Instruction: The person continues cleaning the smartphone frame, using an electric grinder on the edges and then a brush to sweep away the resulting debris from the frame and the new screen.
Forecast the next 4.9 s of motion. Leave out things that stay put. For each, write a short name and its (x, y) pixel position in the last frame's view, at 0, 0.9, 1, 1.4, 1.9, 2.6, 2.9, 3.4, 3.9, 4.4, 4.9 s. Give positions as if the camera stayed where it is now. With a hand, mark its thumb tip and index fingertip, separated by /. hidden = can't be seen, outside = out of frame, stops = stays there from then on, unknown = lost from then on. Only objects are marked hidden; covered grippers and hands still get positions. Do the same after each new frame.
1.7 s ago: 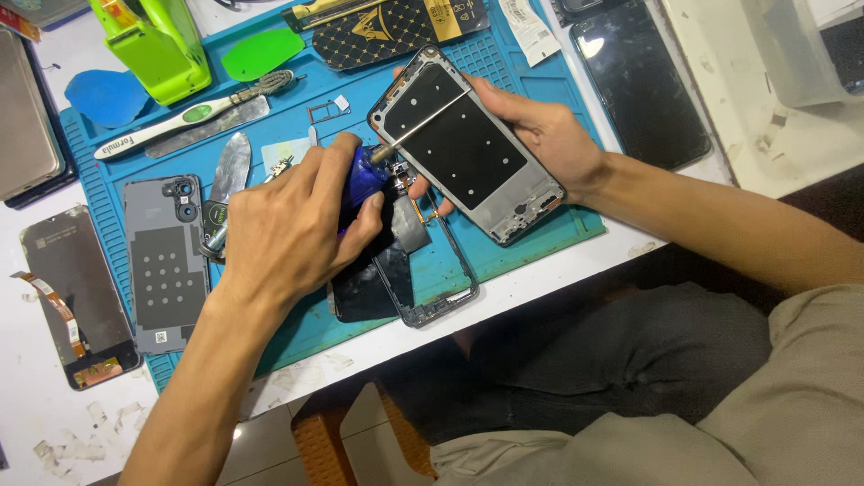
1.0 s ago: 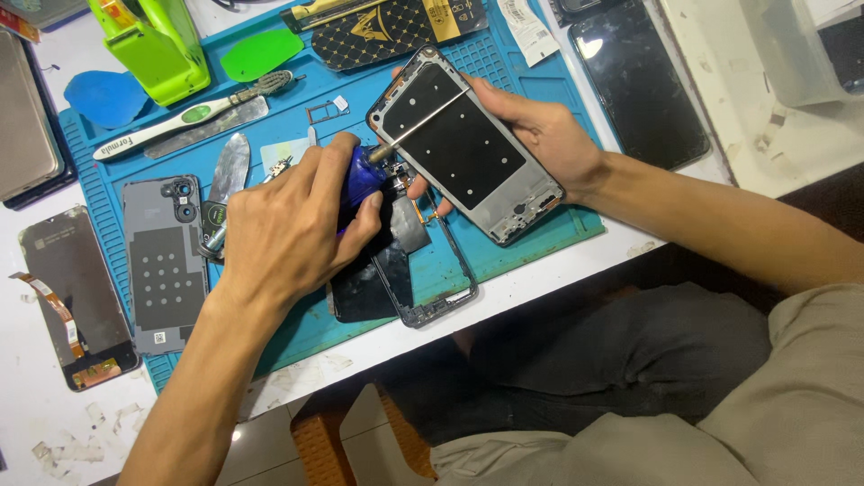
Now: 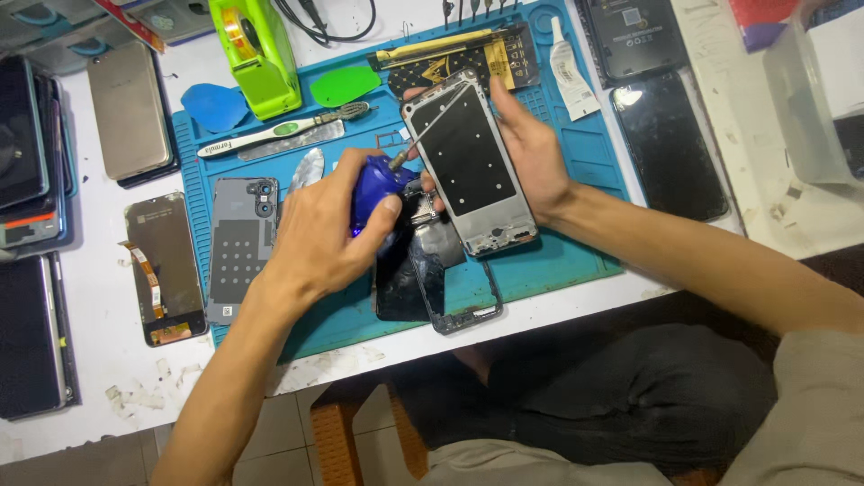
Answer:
gray smartphone frame with black center: (468, 165) (494, 150) (493, 150) (496, 149) (510, 147) stops
blue electric grinder: (373, 196) (327, 175) (330, 177) (338, 179) (337, 182) (344, 182) stops
left hand: (393, 204)/(381, 171) (350, 187)/(323, 151) (352, 191)/(326, 154) (360, 193)/(332, 161) (356, 192)/(325, 172) (362, 193)/(332, 165) stops
right hand: (497, 83)/(407, 103) (519, 80)/(432, 116) (520, 79)/(430, 117) (517, 81)/(433, 121) (513, 83)/(446, 121) (517, 75)/(443, 121) (526, 71)/(440, 124) (524, 80)/(437, 136) (525, 88)/(457, 99) (528, 81)/(447, 115) (535, 76)/(448, 109)

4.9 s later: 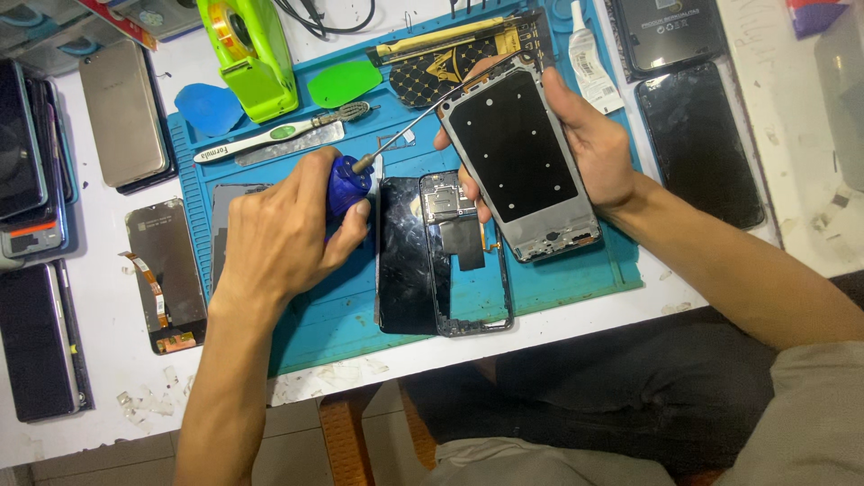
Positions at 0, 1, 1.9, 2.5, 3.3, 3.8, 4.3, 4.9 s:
gray smartphone frame with black center: (518, 158) (514, 166) (509, 180) (502, 196) (503, 201) stops
blue electric grinder: (343, 193) (347, 197) (353, 201) (359, 203) (364, 206) (368, 209) stops
left hand: (363, 206)/(332, 173) (367, 208)/(337, 176) (376, 211)/(344, 180) (380, 216)/(353, 180) (384, 220)/(360, 183) (388, 222)/(362, 184) stops
right hand: (549, 81)/(452, 116) (535, 94)/(448, 135) (520, 116)/(453, 127) (503, 140)/(442, 148) (502, 144)/(438, 150) stops

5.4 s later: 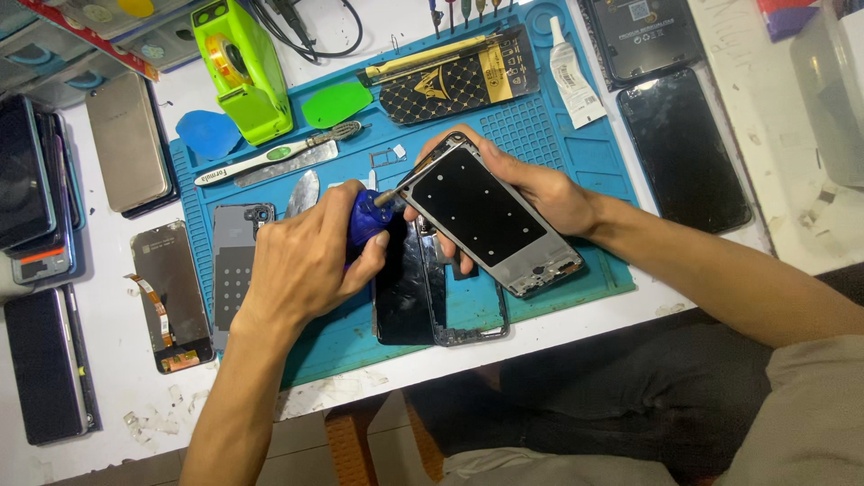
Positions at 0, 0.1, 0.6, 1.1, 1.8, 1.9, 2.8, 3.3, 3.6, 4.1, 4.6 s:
gray smartphone frame with black center: (489, 216) (490, 215) (489, 205) (483, 198) (491, 188) (490, 189) (471, 203) (485, 200) (484, 207) (479, 221) (479, 220)
blue electric grinder: (363, 225) (363, 225) (383, 229) (392, 234) (329, 216) (288, 205) (237, 264) stops
white and green toothbrush: (278, 153) (278, 153) (278, 153) (278, 153) (278, 153) (278, 153) (259, 160) (211, 124) (368, 166) (402, 170) (408, 190)
left hand: (381, 237)/(358, 201) (380, 237)/(356, 202) (399, 247)/(377, 211) (409, 250)/(393, 209) (353, 231)/(333, 188) (318, 215)/(291, 180) (256, 181)/(244, 155) (213, 164)/(210, 149) (341, 196)/(337, 178) (392, 201)/(382, 200) (402, 211)/(385, 221)
right hand: (485, 158)/(422, 170) (485, 159)/(422, 169) (498, 142)/(434, 149) (496, 140)/(426, 123) (510, 98)/(430, 133) (509, 91)/(427, 133) (490, 104)/(423, 137) (502, 107)/(423, 134) (493, 118)/(418, 144) (521, 117)/(394, 156) (528, 110)/(394, 159)

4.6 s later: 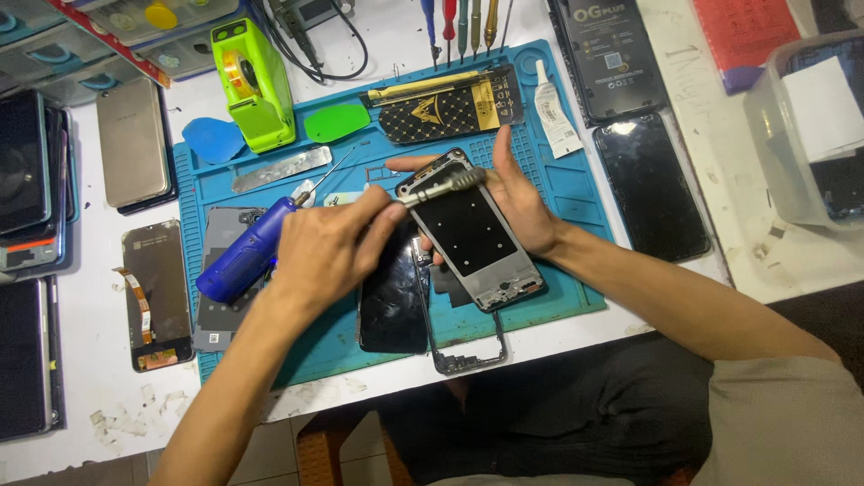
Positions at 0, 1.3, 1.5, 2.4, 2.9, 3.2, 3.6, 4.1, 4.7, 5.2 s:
white and green toothbrush: (405, 201) (379, 191) (381, 187) (363, 191) (389, 199) (382, 207) (374, 200) (317, 176) (367, 197) (380, 193)
left hand: (398, 220)/(381, 229) (377, 210)/(359, 223) (376, 206)/(360, 217) (357, 214)/(347, 217) (383, 218)/(369, 222) (377, 219)/(363, 227) (367, 215)/(349, 220) (314, 196)/(295, 207) (352, 218)/(346, 221) (371, 211)/(353, 217)
right hand: (518, 133)/(394, 171) (490, 143)/(396, 170) (484, 149)/(397, 176) (478, 144)/(395, 193) (478, 152)/(394, 178) (476, 151)/(394, 179) (473, 159)/(398, 181) (476, 159)/(400, 180) (488, 140)/(400, 174) (479, 158)/(397, 182)

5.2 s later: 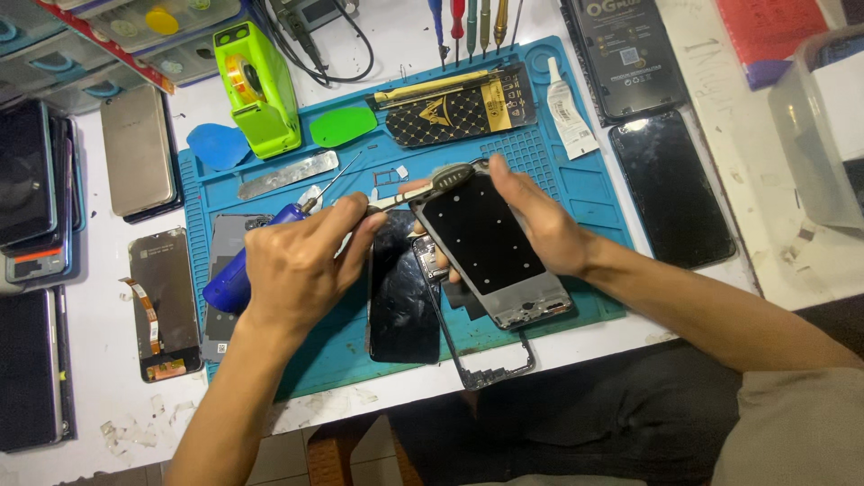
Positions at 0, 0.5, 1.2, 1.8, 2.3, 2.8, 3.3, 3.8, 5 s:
gray smartphone frame with black center: (490, 243) (490, 243) (490, 240) (490, 245) (499, 222) stops
white and green toothbrush: (389, 201) (391, 198) (388, 201) (392, 204) (334, 183) (378, 198) (374, 214) (362, 216) (361, 203)
left hand: (380, 220)/(361, 227) (388, 218)/(370, 214) (380, 220)/(364, 218) (386, 224)/(366, 216) (332, 207)/(311, 213) (375, 221)/(359, 221) (368, 232)/(351, 234) (357, 232)/(341, 237) (354, 223)/(342, 234)
right hand: (495, 166)/(407, 191) (500, 168)/(419, 215) (508, 158)/(412, 183) (500, 166)/(407, 192) (525, 135)/(421, 162) (519, 148)/(417, 171) (531, 138)/(419, 168) (522, 141)/(419, 173) (517, 131)/(420, 179)

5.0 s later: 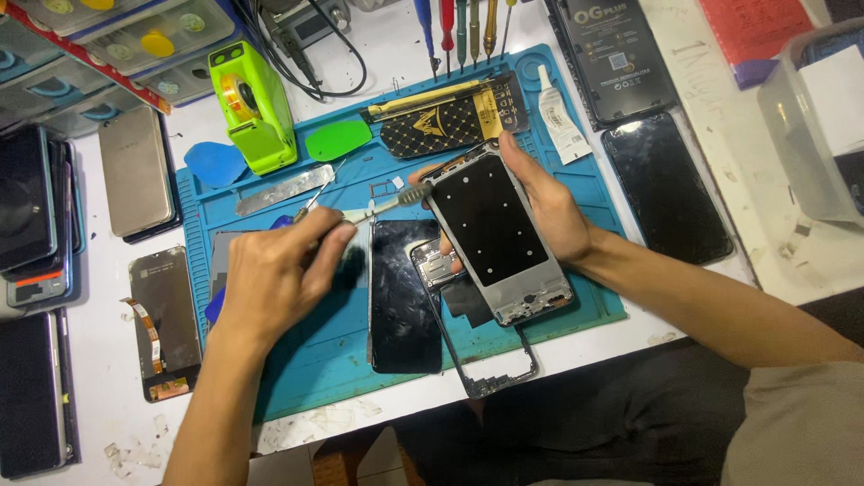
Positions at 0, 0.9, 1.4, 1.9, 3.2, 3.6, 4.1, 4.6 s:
gray smartphone frame with black center: (495, 232) (487, 251) (478, 247) (496, 230) (517, 190) (515, 195) (523, 187) (539, 185)
white and green toothbrush: (356, 216) (425, 247) (426, 241) (434, 240) (432, 288) (406, 244) (435, 266) (459, 279)
left hand: (349, 236)/(338, 246) (422, 265)/(400, 275) (428, 261)/(404, 274) (427, 267)/(402, 273) (429, 304)/(400, 301) (406, 268)/(378, 270) (432, 283)/(392, 294) (451, 298)/(423, 295)
right hand: (506, 140)/(413, 190) (500, 169)/(424, 190) (520, 185)/(487, 169) (534, 136)/(429, 169) (580, 93)/(457, 111) (575, 93)/(452, 131) (595, 90)/(463, 100) (634, 102)/(481, 91)

